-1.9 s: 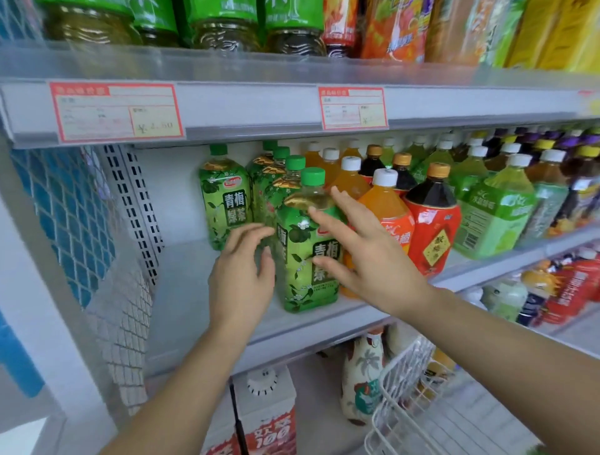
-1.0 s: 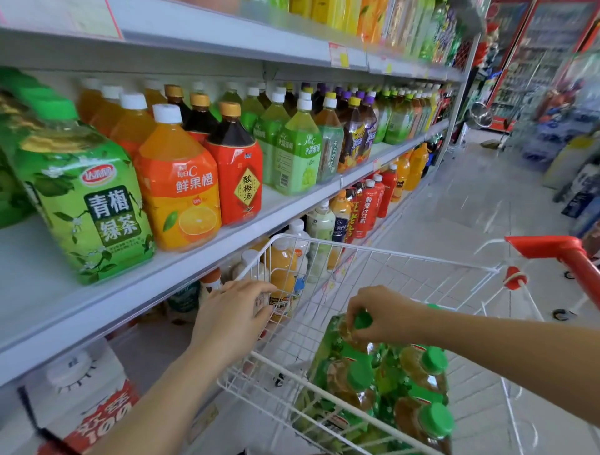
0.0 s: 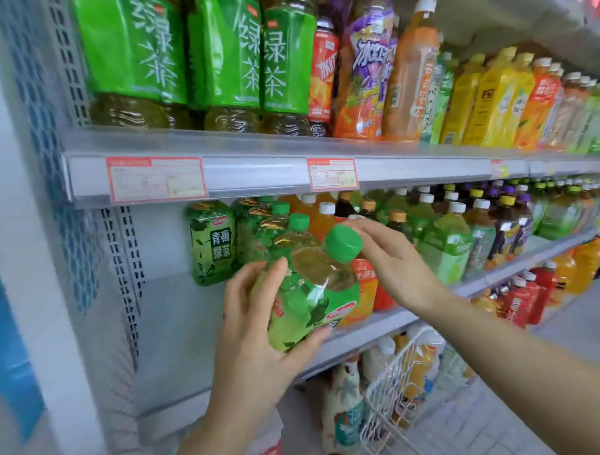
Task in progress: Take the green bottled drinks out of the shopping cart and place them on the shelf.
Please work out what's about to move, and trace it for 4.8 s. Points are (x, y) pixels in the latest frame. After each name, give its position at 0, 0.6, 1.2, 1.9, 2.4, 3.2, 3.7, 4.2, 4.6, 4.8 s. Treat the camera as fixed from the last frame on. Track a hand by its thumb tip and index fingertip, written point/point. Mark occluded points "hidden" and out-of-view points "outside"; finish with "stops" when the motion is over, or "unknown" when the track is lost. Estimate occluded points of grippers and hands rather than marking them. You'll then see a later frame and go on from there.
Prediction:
green plum tea bottle with green cap: (309, 296) (235, 283) (221, 255) (216, 243) stops
green plum tea bottle with green cap: outside outside outside outside outside (498, 355) (278, 305) (231, 277) (226, 266) (230, 260)
left hand: (328, 330)/(293, 258) (261, 290)/(207, 246) (234, 250)/(191, 227) (386, 369)/(394, 356) (420, 416)/(430, 411) (515, 410)/(451, 267) (310, 354)/(234, 258) (264, 287)/(195, 241) (266, 273)/(196, 245) (260, 275)/(196, 246)
right hand: (344, 233)/(329, 230) (289, 275)/(287, 231) (290, 275)/(288, 231) (426, 399)/(411, 383) outside (494, 291)/(496, 274) (319, 276)/(313, 237) (309, 287)/(294, 238) stops

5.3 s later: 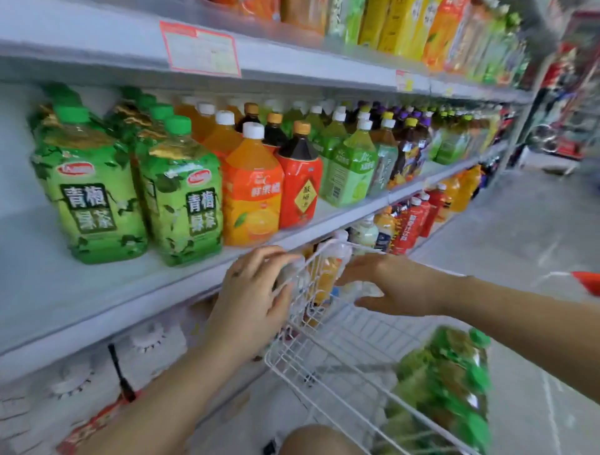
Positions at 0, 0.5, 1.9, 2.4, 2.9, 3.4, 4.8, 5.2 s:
green plum tea bottle with green cap: (439, 387) (441, 390) outside (17, 187) outside outside stops
green plum tea bottle with green cap: (448, 349) (448, 349) (448, 349) (448, 349) (448, 349) (448, 349) (90, 203) outside
left hand: (293, 279)/(300, 253) (344, 308)/(346, 297) (109, 220)/outside (86, 199)/(6, 147) (156, 237)/(137, 196) (328, 304)/(333, 302) (167, 250)/(78, 149) (17, 196)/outside
right hand: (349, 298)/(330, 278) (464, 399)/(447, 367) (159, 179)/(153, 128) (176, 204)/(158, 139) (221, 234)/(199, 183) (443, 331)/(427, 306) (174, 139)/(156, 121) (119, 227)/(63, 125)

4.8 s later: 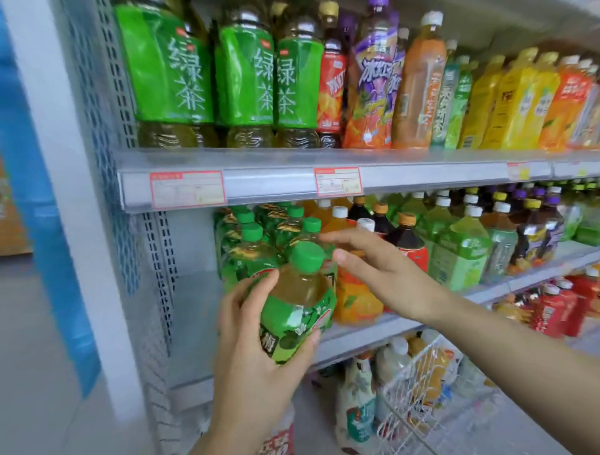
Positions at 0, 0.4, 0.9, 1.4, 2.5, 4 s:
green plum tea bottle with green cap: (295, 310) (184, 282) (193, 261) (195, 254) hidden hidden
green plum tea bottle with green cap: hidden hidden hidden hidden outside (189, 290)
left hand: (319, 338)/(283, 269) (230, 283)/(179, 253) (221, 258)/(181, 234) (227, 280)/(219, 254) (444, 408)/(451, 417) (222, 281)/(160, 255)
right hand: (329, 255)/(314, 238) (269, 302)/(254, 235) (275, 303)/(259, 239) (289, 314)/(275, 267) outside (280, 294)/(259, 247)

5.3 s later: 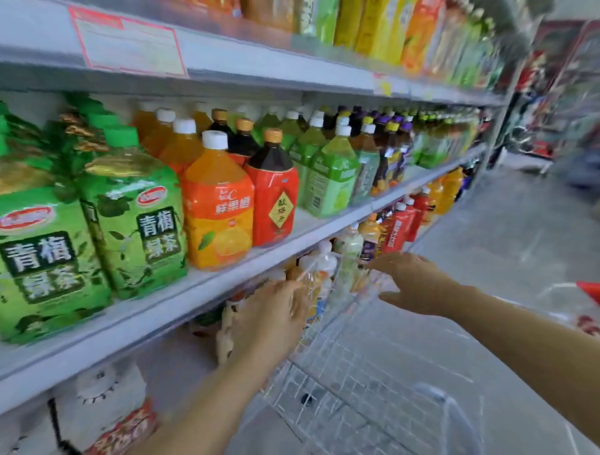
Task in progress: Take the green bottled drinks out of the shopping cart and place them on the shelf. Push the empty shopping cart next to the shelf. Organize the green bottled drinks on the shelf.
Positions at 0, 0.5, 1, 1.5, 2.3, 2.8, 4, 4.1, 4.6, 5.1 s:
white wire shopping cart with red handle: (384, 366) (439, 344) outside outside hidden hidden hidden hidden hidden hidden
left hand: (307, 295)/(306, 284) (353, 279)/(346, 276) outside unknown
right hand: (376, 290)/(362, 257) (458, 277)/(429, 256) outside unknown

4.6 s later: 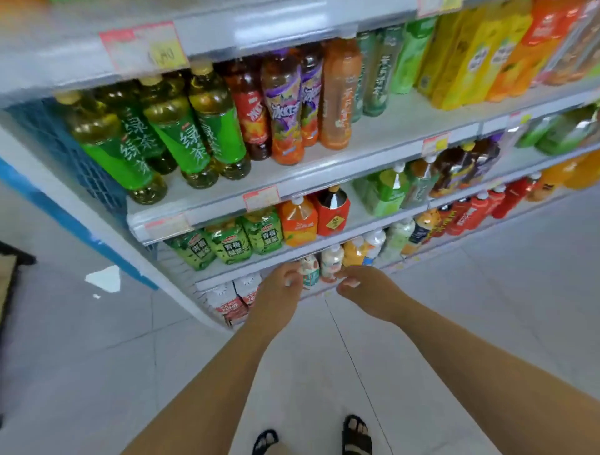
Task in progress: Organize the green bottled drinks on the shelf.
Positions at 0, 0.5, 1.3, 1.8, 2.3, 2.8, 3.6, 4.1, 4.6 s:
tall green tea bottle with yellow cap: (114, 152) (114, 152) (141, 153) (147, 152) (143, 151) (144, 153) (133, 141) (138, 139) (143, 139)
tall green tea bottle with yellow cap: (219, 127) (219, 127) (219, 127) (219, 127) (219, 124) (217, 128) (181, 119) stops
left hand: (298, 273)/(302, 263) (159, 195)/(150, 176) (154, 162)/(129, 151) (151, 161)/(134, 146) (147, 163)/(128, 152) (143, 166)/(126, 153) (152, 144)/(104, 121) (161, 149)/(124, 126) (89, 108)/(139, 105)
right hand: (338, 285)/(335, 275) (217, 185)/(211, 176) (188, 175)/(204, 138) (189, 163)/(210, 148) (212, 152)/(244, 138) (219, 150)/(232, 127) (174, 145)/(166, 110) (186, 143)/(157, 88) (188, 149)/(175, 102)

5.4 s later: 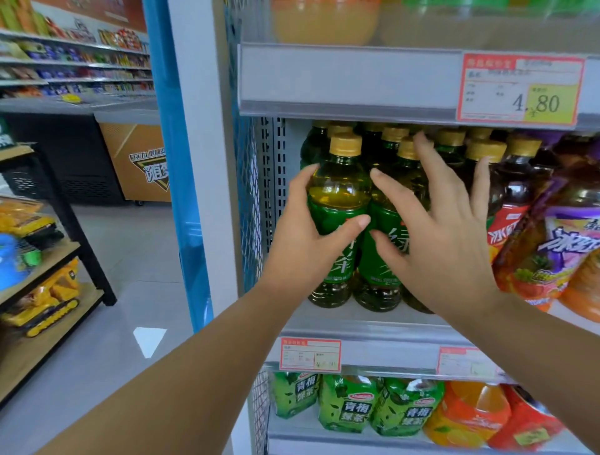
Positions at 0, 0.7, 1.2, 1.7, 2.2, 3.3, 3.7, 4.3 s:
green plum tea bottle with green cap: (349, 403) (349, 403) (349, 403) (349, 403) (349, 403) (358, 390) stops
green plum tea bottle with green cap: (407, 406) (407, 406) (407, 406) (407, 406) (407, 406) (406, 403) (409, 414) (417, 424)
tall green tea bottle with yellow cap: (337, 225) (332, 224) (337, 222) (337, 222) (328, 222) (327, 229) stops
tall green tea bottle with yellow cap: (473, 192) (473, 192) (473, 192) (467, 230) (461, 229) (449, 263) (445, 274) (445, 274)
left hand: (359, 217)/(327, 167) (303, 159)/(313, 168) (357, 225)/(334, 181) (411, 277)/(327, 204) (398, 266)/(311, 207) (366, 399)/(357, 361) (381, 409)/(373, 356) (377, 404)/(377, 354)
right hand: (381, 220)/(382, 165) (362, 231)/(371, 181) (372, 232)/(374, 181) (433, 268)/(496, 207) (435, 263)/(495, 209) (394, 402)/(402, 360) (392, 416)/(399, 359) (406, 412)/(400, 360)

